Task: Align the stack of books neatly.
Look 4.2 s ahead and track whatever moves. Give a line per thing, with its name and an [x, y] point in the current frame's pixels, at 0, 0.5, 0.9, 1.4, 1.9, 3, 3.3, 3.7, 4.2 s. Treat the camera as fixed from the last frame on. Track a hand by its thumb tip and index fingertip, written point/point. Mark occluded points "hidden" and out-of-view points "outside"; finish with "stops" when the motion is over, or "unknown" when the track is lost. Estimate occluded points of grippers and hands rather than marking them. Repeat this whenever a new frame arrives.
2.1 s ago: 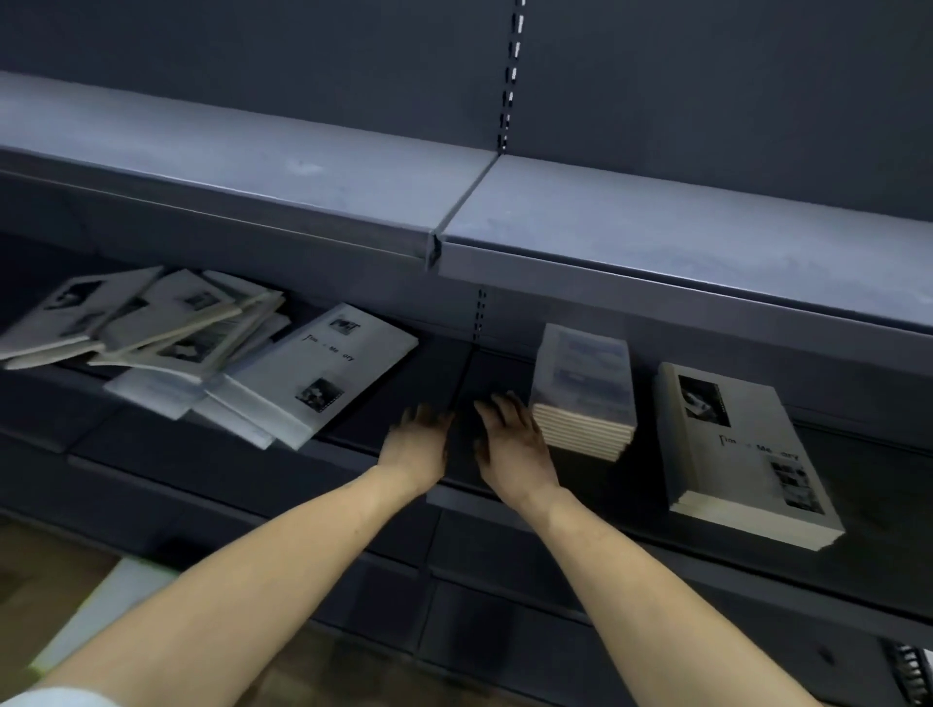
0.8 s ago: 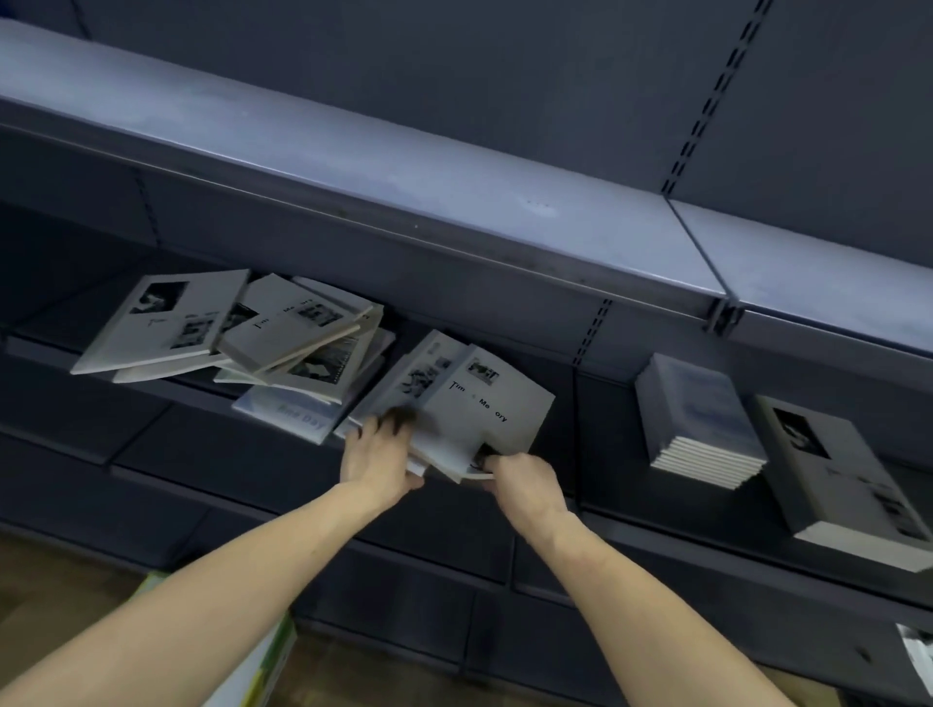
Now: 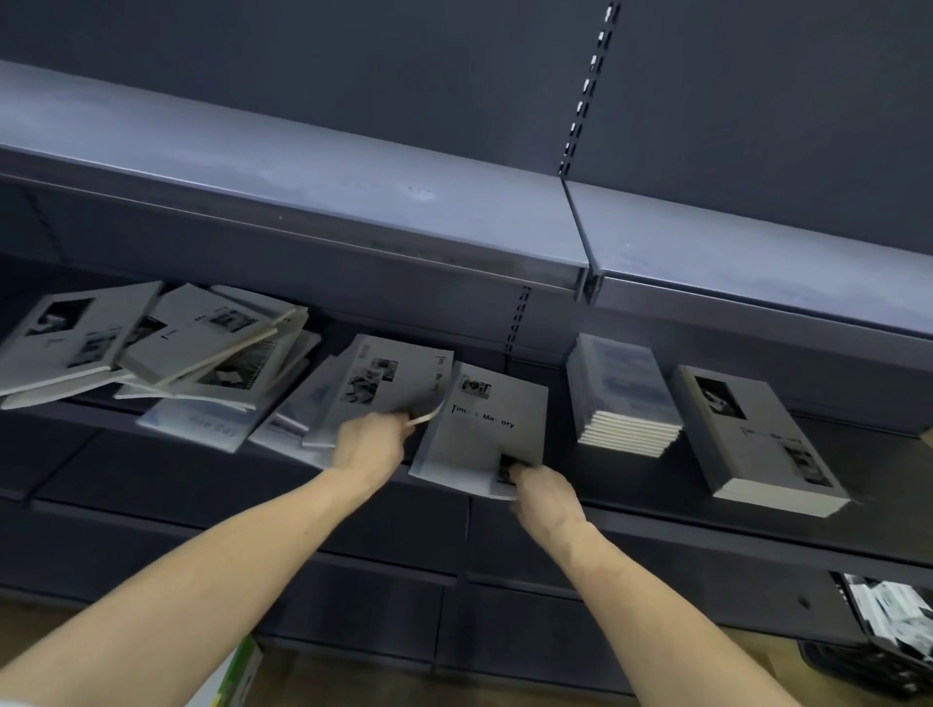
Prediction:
white notebook with photo collage: [382, 394] [507, 424] [496, 426] [489, 426] [487, 431] [507, 485] [557, 502] [684, 533] [881, 530]
left hand: [406, 420]/[405, 427] [513, 498]/[510, 460] [451, 484]/[448, 437] [442, 489]/[431, 445] [453, 510]/[429, 438] [441, 566]/[458, 482] [475, 590]/[495, 501] [602, 610]/[628, 522] [810, 592]/[826, 519]
right hand: [524, 497]/[514, 478] [511, 505]/[524, 460] [512, 497]/[506, 458] [521, 499]/[510, 456] [512, 502]/[526, 433] [523, 576]/[559, 492] [578, 603]/[621, 524] [728, 619]/[755, 534] outside

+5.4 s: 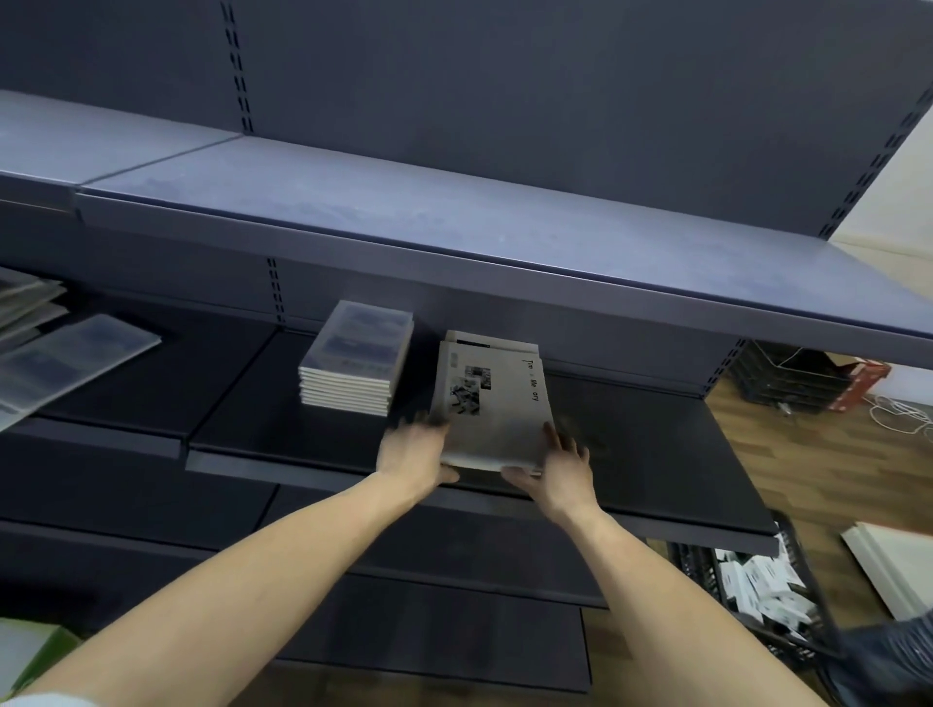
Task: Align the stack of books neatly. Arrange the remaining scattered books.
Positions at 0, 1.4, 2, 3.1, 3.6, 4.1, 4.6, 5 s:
white notebook with photo collage: [493, 404] [497, 386] [496, 385] [507, 384] stops
small blue notebook: [70, 360] [70, 360] [70, 360] [70, 360] [70, 360] [88, 361] [111, 365] [183, 391]
small purple-blue notebook: outside outside outside outside outside outside [3, 382] [37, 356]
left hand: [454, 470]/[444, 425] [452, 418]/[459, 402] [455, 410]/[449, 414] [202, 509]/[215, 482] [5, 482]/[23, 447] outside outside outside
right hand: [500, 465]/[547, 422] [499, 435]/[531, 403] [487, 457]/[496, 423] [250, 512]/[284, 456] [74, 485]/[107, 428] outside [33, 406]/[25, 387] [145, 426]/[131, 410]

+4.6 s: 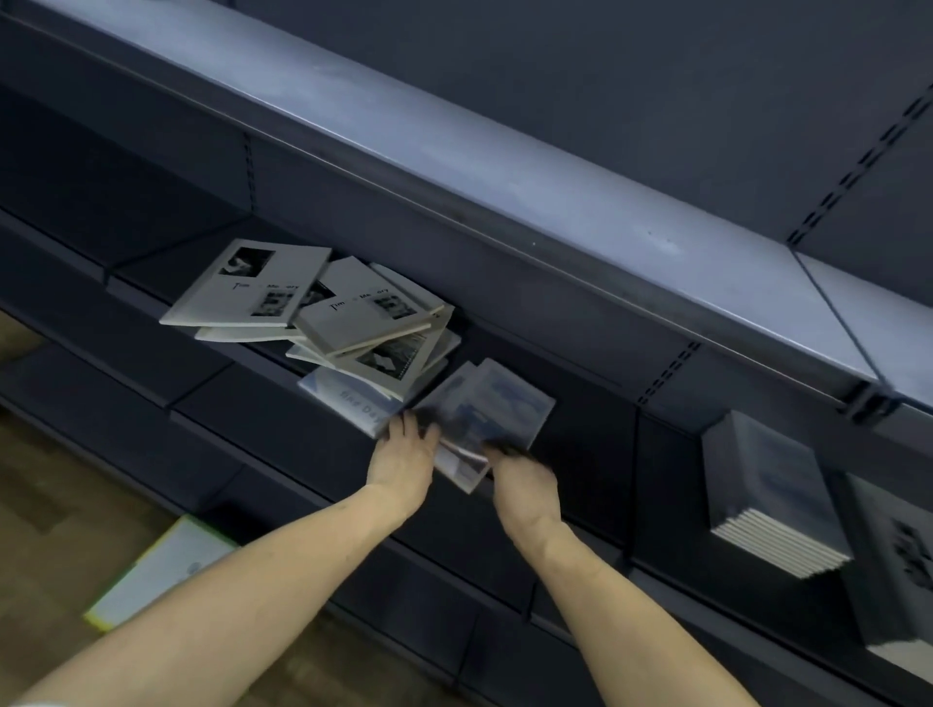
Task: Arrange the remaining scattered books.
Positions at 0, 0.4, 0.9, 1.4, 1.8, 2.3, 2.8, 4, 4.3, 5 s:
small blue notebook: [499, 413] [558, 459] [567, 475] hidden hidden hidden hidden hidden hidden hidden
small purple-blue notebook: [453, 426] [489, 410] [574, 461] [569, 468] [550, 476] [555, 478] [676, 503] [797, 503] [788, 483] [784, 469]
left hand: [423, 470]/[427, 421] [462, 448]/[456, 431] [541, 508]/[556, 493] [523, 512]/[539, 479] [511, 523]/[527, 474] [513, 524]/[538, 471] [651, 567]/[669, 508] [790, 565]/[794, 504] [783, 531]/[789, 501] [768, 515]/[785, 489]
right hand: [504, 474]/[487, 445] [609, 534]/[578, 501] [600, 550]/[625, 491] [590, 545]/[591, 505] [572, 557]/[584, 507] [564, 553]/[576, 516] [735, 604]/[739, 549] [845, 585]/[857, 551] [850, 566]/[851, 528] [826, 539]/[840, 520]

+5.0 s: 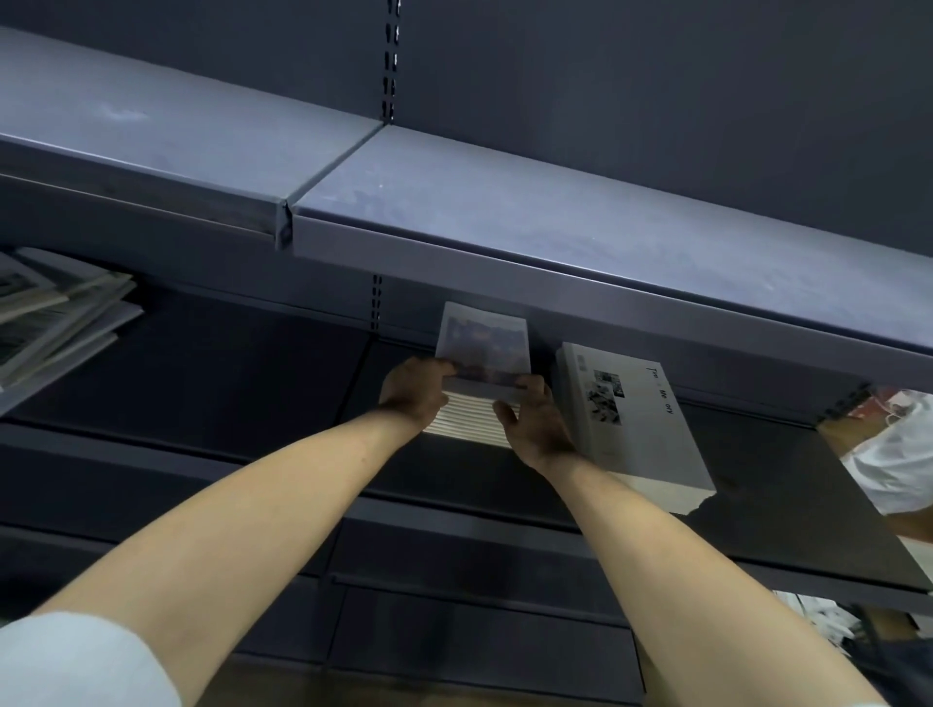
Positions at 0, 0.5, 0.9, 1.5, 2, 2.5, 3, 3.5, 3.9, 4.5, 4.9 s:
white Time Memory notebook: outside outside outside outside outside outside outside outside [15, 316] [228, 395] [241, 386]
left hand: [444, 396]/[461, 367] [460, 394]/[466, 365] [474, 418]/[476, 358] [445, 435]/[461, 374] [321, 513]/[320, 446] [130, 482]/[135, 415] outside outside outside [96, 513]/[142, 469] outside/[20, 393]
right hand: [498, 402]/[516, 381] [496, 402]/[512, 374] [474, 442]/[494, 381] [479, 453]/[492, 389] [364, 510]/[355, 451] [183, 463]/[179, 412] outside [27, 420]/[28, 373] [60, 418]/[58, 351] [185, 469]/[228, 416] [141, 451]/[206, 414]

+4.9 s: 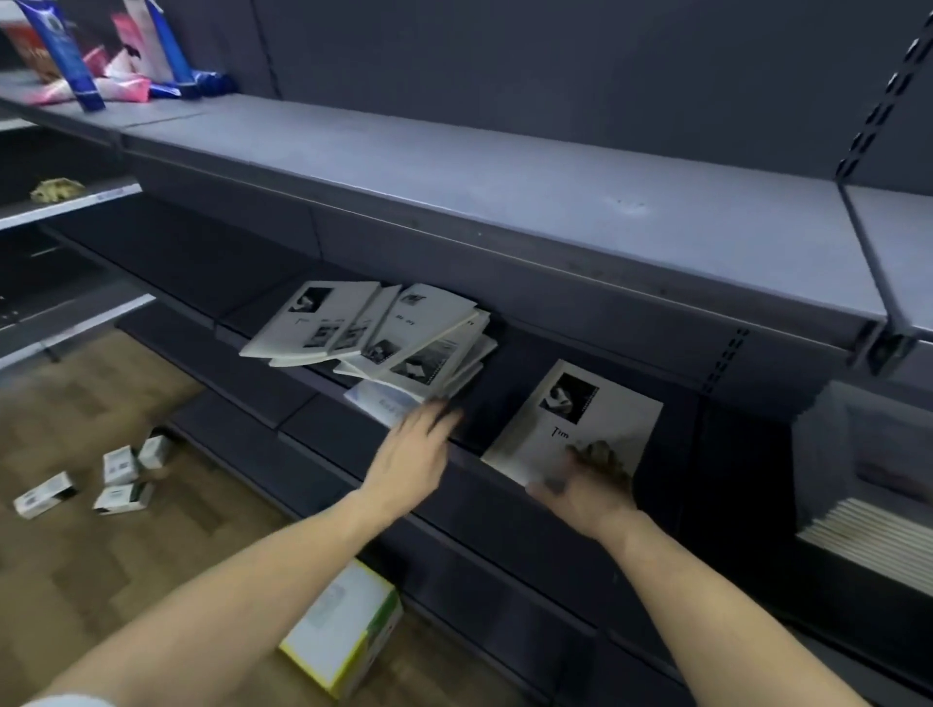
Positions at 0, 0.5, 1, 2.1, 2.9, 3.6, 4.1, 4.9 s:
white Time Memory notebook: [577, 430] [582, 445] [581, 444] [584, 442] [583, 442] [584, 441] [590, 433] [635, 456]
white Time Memory notebook: [313, 318] [312, 318] [311, 321] [327, 331] [334, 333] [349, 335] [471, 393] [569, 451]
white Time Memory notebook: [356, 329] [356, 329] [356, 329] [332, 313] [322, 317] [302, 313] [332, 324] [332, 324]
left hand: [432, 451]/[453, 416] [305, 363]/[309, 333] [306, 363]/[328, 340] [325, 359]/[357, 339] [332, 365]/[363, 346] [350, 368]/[381, 347] [481, 453]/[508, 439] [508, 493]/[504, 414]
right hand: [527, 485]/[561, 457] [538, 476]/[551, 425] [539, 476]/[549, 424] [537, 470]/[556, 429] [539, 473]/[553, 430] [540, 474]/[552, 426] [543, 476]/[568, 423] [583, 534]/[644, 483]

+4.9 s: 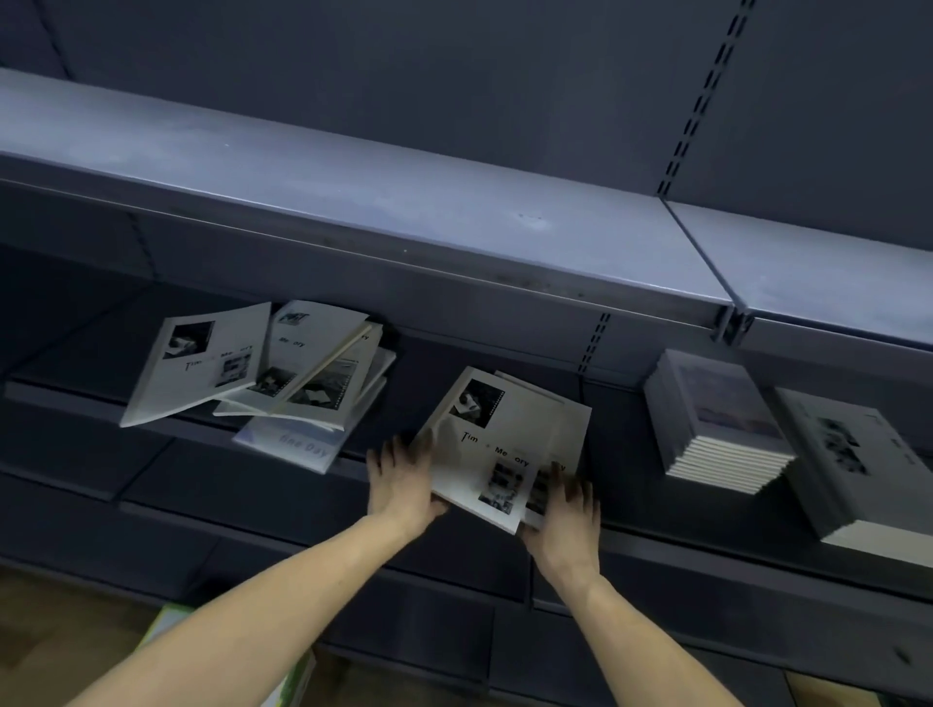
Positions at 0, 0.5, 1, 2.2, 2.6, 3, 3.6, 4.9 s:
white Time Memory notebook: [487, 448] [520, 452] [520, 444] [586, 427] [781, 508] outside outside [903, 462]
left hand: [443, 502]/[426, 425] [459, 490]/[477, 435] [461, 497]/[473, 453] [539, 503]/[533, 414] [713, 573]/[708, 484] [866, 597]/[862, 507] [917, 605]/[896, 522] [835, 525]/[836, 462]
right hand: [518, 520]/[560, 461] [506, 540]/[556, 464] [532, 518]/[565, 468] [579, 530]/[642, 457] [789, 614]/[867, 540] outside outside outside

